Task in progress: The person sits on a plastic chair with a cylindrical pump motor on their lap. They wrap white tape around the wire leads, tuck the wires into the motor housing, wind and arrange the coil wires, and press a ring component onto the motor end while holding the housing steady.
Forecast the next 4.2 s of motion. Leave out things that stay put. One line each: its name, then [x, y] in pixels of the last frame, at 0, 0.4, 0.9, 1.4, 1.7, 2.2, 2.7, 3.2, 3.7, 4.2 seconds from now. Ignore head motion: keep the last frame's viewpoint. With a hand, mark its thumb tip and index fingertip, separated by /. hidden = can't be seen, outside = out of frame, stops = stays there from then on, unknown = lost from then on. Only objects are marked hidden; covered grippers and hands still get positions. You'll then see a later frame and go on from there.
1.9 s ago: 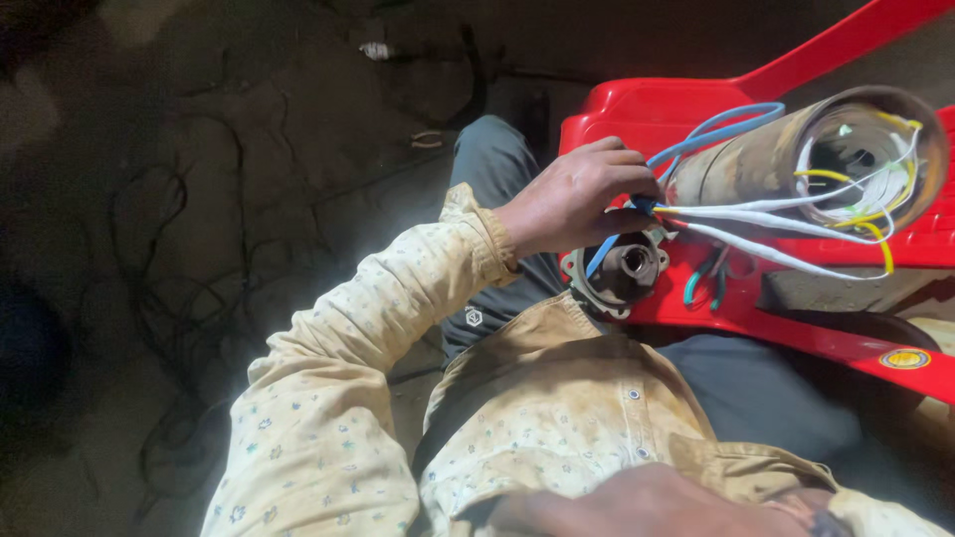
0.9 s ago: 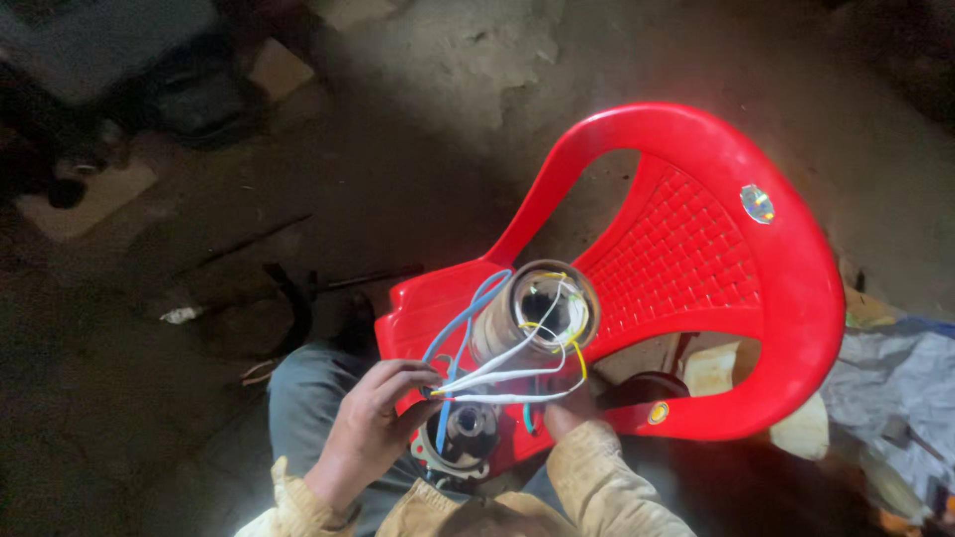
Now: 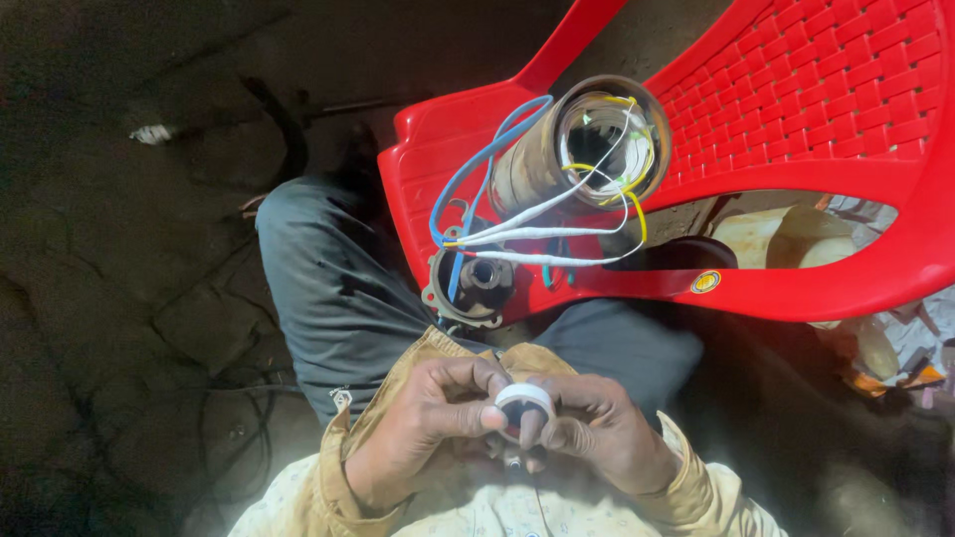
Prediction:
white tape roll: [524, 410] [521, 397] [524, 414] [525, 425] [519, 425] [528, 408] [538, 434] [544, 457] [526, 406] [527, 327]
left hand: [499, 413]/[503, 401] [512, 396]/[517, 378] [514, 401]/[516, 388] [518, 411]/[508, 385] [510, 407]/[506, 392] [507, 405]/[518, 374] [523, 426]/[527, 402] [537, 447]/[535, 435] [514, 398]/[519, 381] [452, 241]/[451, 210]
right hand: [545, 435]/[509, 424] [527, 432]/[525, 419] [526, 461]/[529, 427] [526, 464]/[539, 440] [519, 476]/[527, 444] [528, 448]/[536, 428] [569, 446]/[553, 403] [573, 447]/[569, 428] [566, 427]/[544, 417] [536, 352]/[526, 343]

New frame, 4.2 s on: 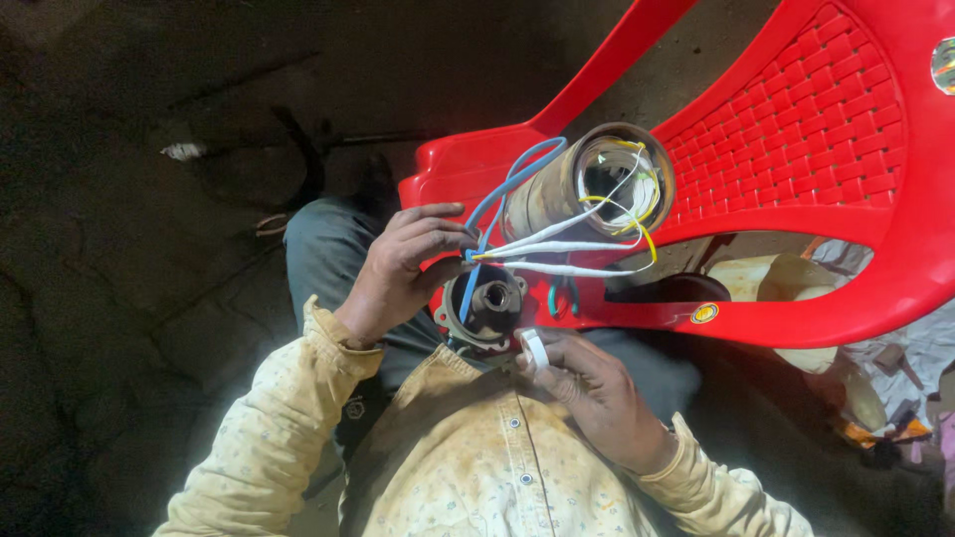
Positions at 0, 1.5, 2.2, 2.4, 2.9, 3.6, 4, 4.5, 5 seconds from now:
white tape roll: [533, 351] [580, 297] [627, 277] [639, 301] [681, 322] [514, 290] [520, 302] [526, 322] [517, 297]
blue cable with white-taped wire leads: [469, 257] [517, 283] [538, 292] [537, 297] [521, 304] [517, 302] [519, 298] [523, 302] [533, 301]
left hand: [470, 266]/[473, 237] [517, 296]/[523, 278] [536, 305]/[536, 284] [532, 310]/[535, 291] [508, 320]/[518, 291] [504, 325]/[498, 253] [498, 324]/[517, 283] [506, 325]/[519, 293] [493, 342]/[518, 305]
right hand: [541, 375]/[531, 366] [599, 328]/[595, 323] [634, 266]/[642, 271] [617, 266]/[649, 288] [637, 325]/[647, 299] [529, 327]/[526, 313] [529, 335]/[530, 320] [530, 352]/[520, 299] [527, 375]/[527, 340]

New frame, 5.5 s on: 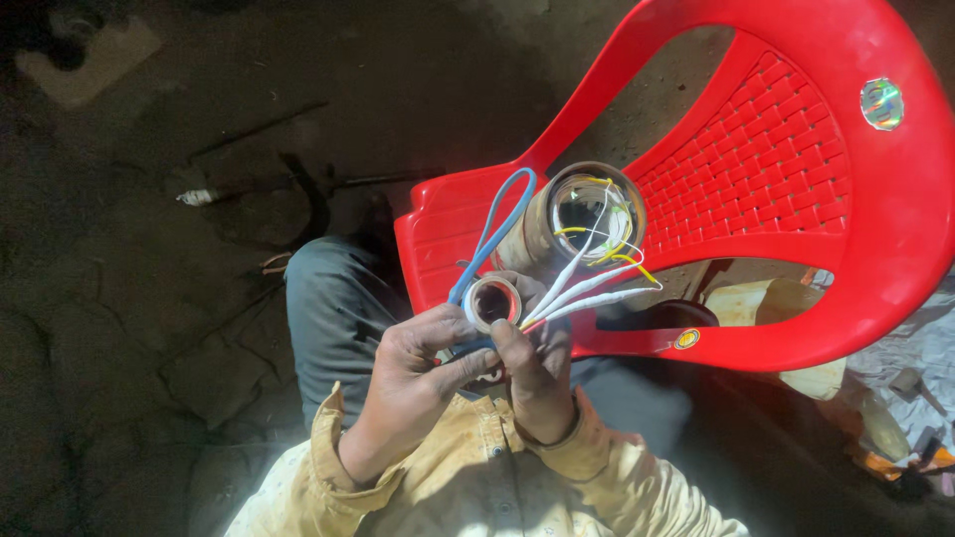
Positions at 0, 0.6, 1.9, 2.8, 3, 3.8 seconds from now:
white tape roll: [492, 303] [500, 310] [506, 357] [471, 300] [477, 296] [514, 358]
blue cable with white-taped wire leads: [507, 336] [504, 339] [488, 320] [497, 321] [491, 320] [491, 336]
left hand: [494, 358]/[500, 346] [498, 359]/[494, 342] [478, 337]/[474, 310] [480, 325]/[467, 336] [482, 313]/[479, 336] [485, 353]/[488, 327]
right hand: [496, 318]/[491, 296] [509, 332]/[487, 289] [511, 387]/[500, 334] [525, 309]/[513, 299] [495, 349]/[494, 279] [515, 389]/[512, 338]

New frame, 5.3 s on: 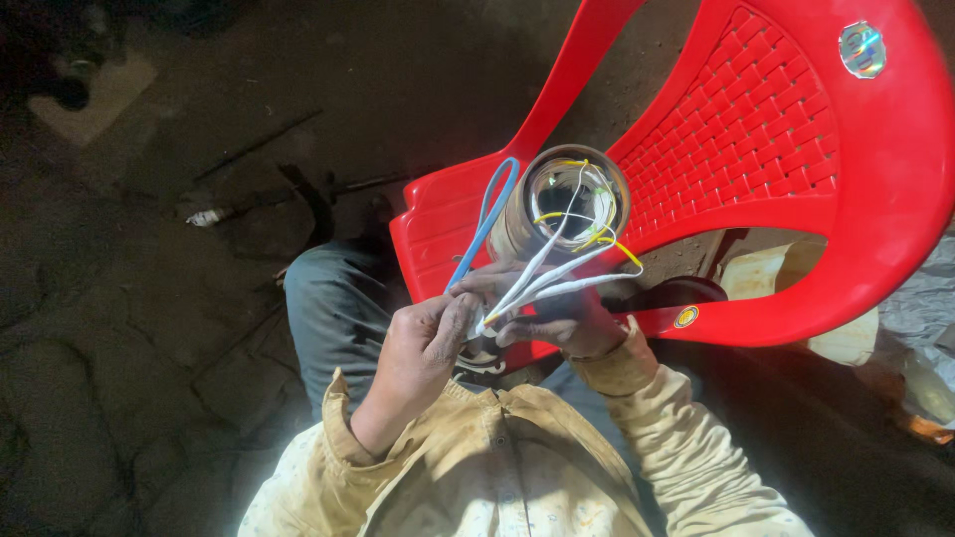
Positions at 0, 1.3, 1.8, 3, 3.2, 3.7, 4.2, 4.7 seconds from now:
white tape roll: [476, 318] [481, 296] [498, 310] [493, 310] [505, 322] [479, 289] [506, 315] [497, 295]
blue cable with white-taped wire leads: [482, 324] [485, 333] [475, 313] [472, 304] [479, 296] [493, 316] [491, 309] [506, 299]
left hand: [466, 300]/[477, 323] [493, 347]/[487, 331] [471, 329]/[465, 309] [470, 316]/[465, 300] [467, 312]/[473, 291] [493, 337]/[482, 330] [483, 321]/[483, 307] [480, 325]/[486, 303]
right hand: [494, 342]/[468, 288] [497, 322]/[506, 272] [497, 339]/[480, 297] [498, 336]/[480, 299] [503, 345]/[488, 298] [491, 313]/[498, 266] [513, 344]/[497, 305] [515, 339]/[506, 311]

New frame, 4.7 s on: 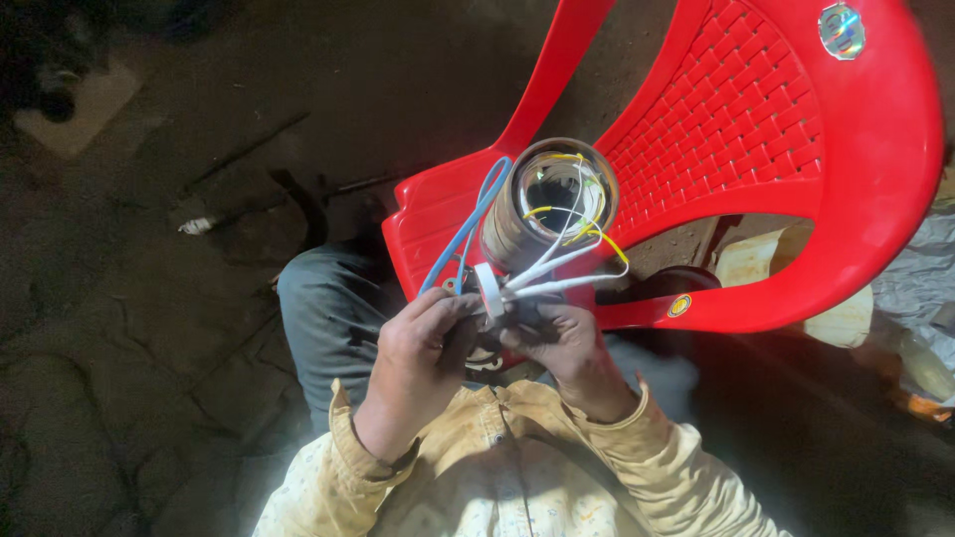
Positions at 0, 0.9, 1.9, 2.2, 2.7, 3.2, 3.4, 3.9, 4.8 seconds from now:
white tape roll: [489, 291] [450, 242] [480, 150] [460, 156] [467, 144] [480, 153] [483, 153] [497, 165] [516, 221]
blue cable with white-taped wire leads: [498, 295] [470, 265] [514, 186] [493, 179] [505, 175] [511, 177] [508, 175] [504, 185] [506, 214]
left hand: [473, 322]/[478, 300] [466, 256]/[440, 279] [482, 227]/[504, 176] [468, 202]/[486, 160] [471, 185]/[500, 152] [492, 196]/[510, 160] [506, 202]/[515, 155] [496, 203]/[501, 139] [489, 227]/[511, 201]
right hand: [510, 334]/[499, 307] [575, 227]/[537, 218] [562, 199]/[537, 191] [558, 196]/[541, 173] [562, 195]/[529, 177] [553, 203]/[526, 157] [538, 188]/[533, 155] [540, 192]/[547, 177] [509, 238]/[493, 218]

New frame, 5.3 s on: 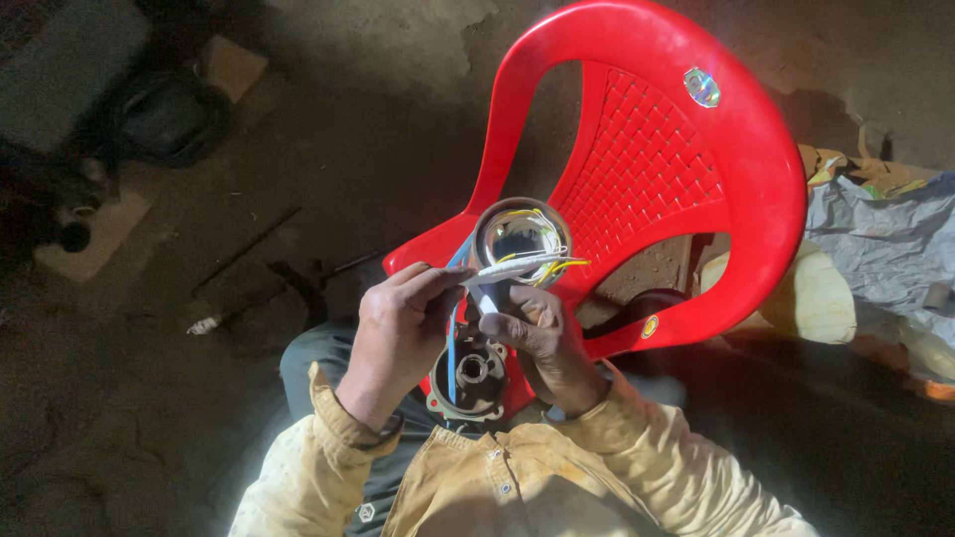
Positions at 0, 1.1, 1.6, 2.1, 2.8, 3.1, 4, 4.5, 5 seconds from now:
white tape roll: [486, 303] [468, 283] [492, 323] [470, 274] [461, 272] [469, 283] [489, 272] [466, 264] [492, 291]
blue cable with white-taped wire leads: [470, 279] [460, 300] [473, 297] [479, 299] [476, 301] [465, 297] [481, 293] [473, 297] [473, 280]
left hand: [454, 292]/[468, 272] [462, 311]/[450, 304] [462, 305]/[469, 291] [467, 306]/[449, 309] [469, 294]/[463, 298] [467, 310]/[456, 299] [473, 311]/[470, 291] [477, 273]/[462, 288] [474, 291]/[474, 258]
right hand: [497, 325]/[476, 302] [478, 304]/[462, 269] [500, 332]/[479, 314] [503, 318]/[491, 310] [484, 325]/[460, 249] [476, 303]/[462, 268] [542, 297]/[498, 300] [481, 308]/[467, 246] [491, 313]/[484, 279]

